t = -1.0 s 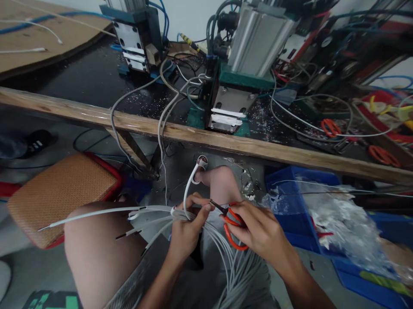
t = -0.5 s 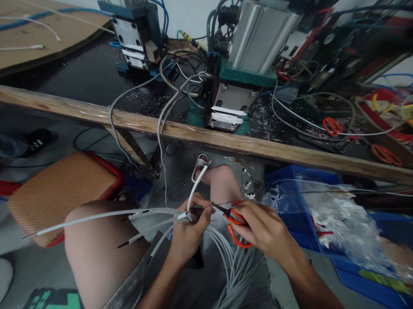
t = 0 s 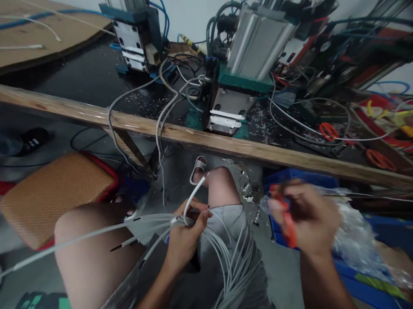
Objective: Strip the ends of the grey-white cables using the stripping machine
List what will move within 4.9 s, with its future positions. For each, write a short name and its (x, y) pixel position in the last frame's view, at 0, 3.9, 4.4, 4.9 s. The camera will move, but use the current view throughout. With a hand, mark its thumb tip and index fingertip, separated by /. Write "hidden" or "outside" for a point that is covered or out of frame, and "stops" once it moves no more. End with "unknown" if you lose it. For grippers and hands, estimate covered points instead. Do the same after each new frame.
bundle of grey-white cables: (188, 223) (184, 223) (178, 220) (167, 228)
orange-handled scissors: (284, 215) (298, 119) stops
left hand: (208, 207)/(205, 211) (202, 215)/(216, 211) (183, 199)/(196, 199) (175, 204)/(176, 207)
right hand: (269, 196)/(276, 200) (186, 207)/(185, 218) (198, 173)/(200, 184) (192, 212)/(196, 224)

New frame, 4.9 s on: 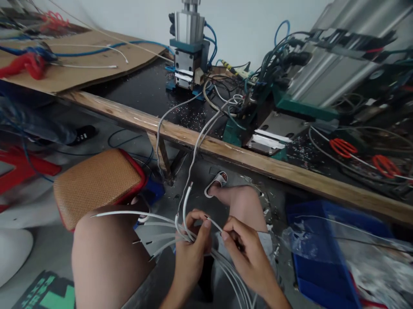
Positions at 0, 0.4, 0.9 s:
left hand: (208, 217)/(205, 220) (206, 219)/(204, 219) (211, 228)/(211, 232)
right hand: (224, 230)/(226, 244) (225, 233)/(225, 244) (221, 235)/(217, 243)

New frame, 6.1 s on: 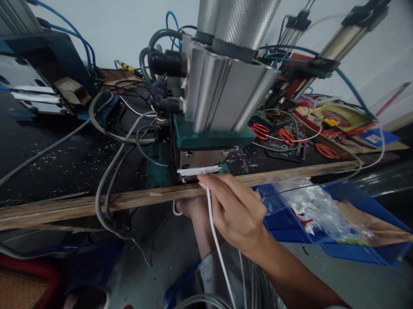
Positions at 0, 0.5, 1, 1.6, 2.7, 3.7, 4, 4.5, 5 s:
bundle of grey-white cables: (223, 288) outside hidden hidden outside outside outside outside outside
right hand: (213, 183)/(198, 176) (213, 185)/(197, 179) outside unknown

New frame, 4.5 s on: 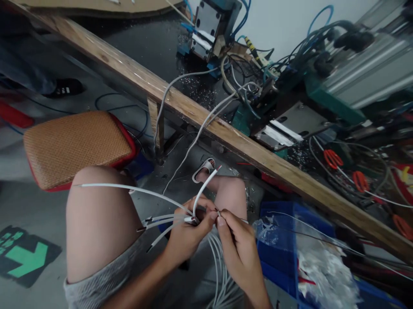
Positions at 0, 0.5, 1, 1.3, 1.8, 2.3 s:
left hand: (217, 211)/(216, 215) (215, 221)/(211, 224) (213, 210)/(211, 218) (212, 209)/(211, 214) (215, 214)/(213, 215) (208, 210)/(206, 217)
right hand: (220, 217)/(214, 230) (214, 224)/(216, 242) (213, 217)/(205, 230) (214, 215)/(209, 233) (215, 220)/(211, 239) (210, 217)/(206, 236)

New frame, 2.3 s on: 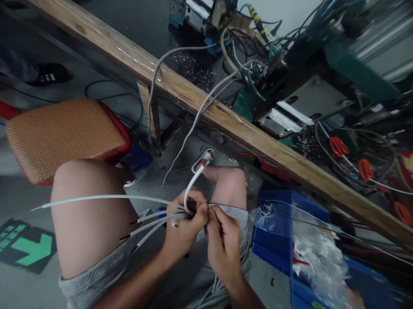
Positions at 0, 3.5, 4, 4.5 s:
bundle of grey-white cables: (192, 220) (284, 168) (276, 186) (224, 216)
right hand: (208, 210)/(205, 229) (290, 131)/(290, 119) (286, 137)/(288, 120) (276, 204)/(282, 193)

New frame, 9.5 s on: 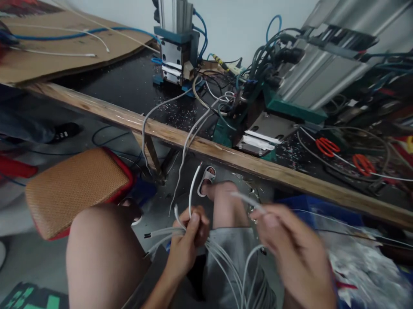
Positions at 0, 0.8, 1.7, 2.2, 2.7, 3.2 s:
bundle of grey-white cables: (196, 235) (185, 237) (185, 237) (185, 238) stops
left hand: (198, 210)/(203, 225) (193, 214)/(194, 217) (197, 214)/(196, 220) (202, 217)/(203, 221) (198, 218)/(200, 222) (191, 216)/(191, 221)

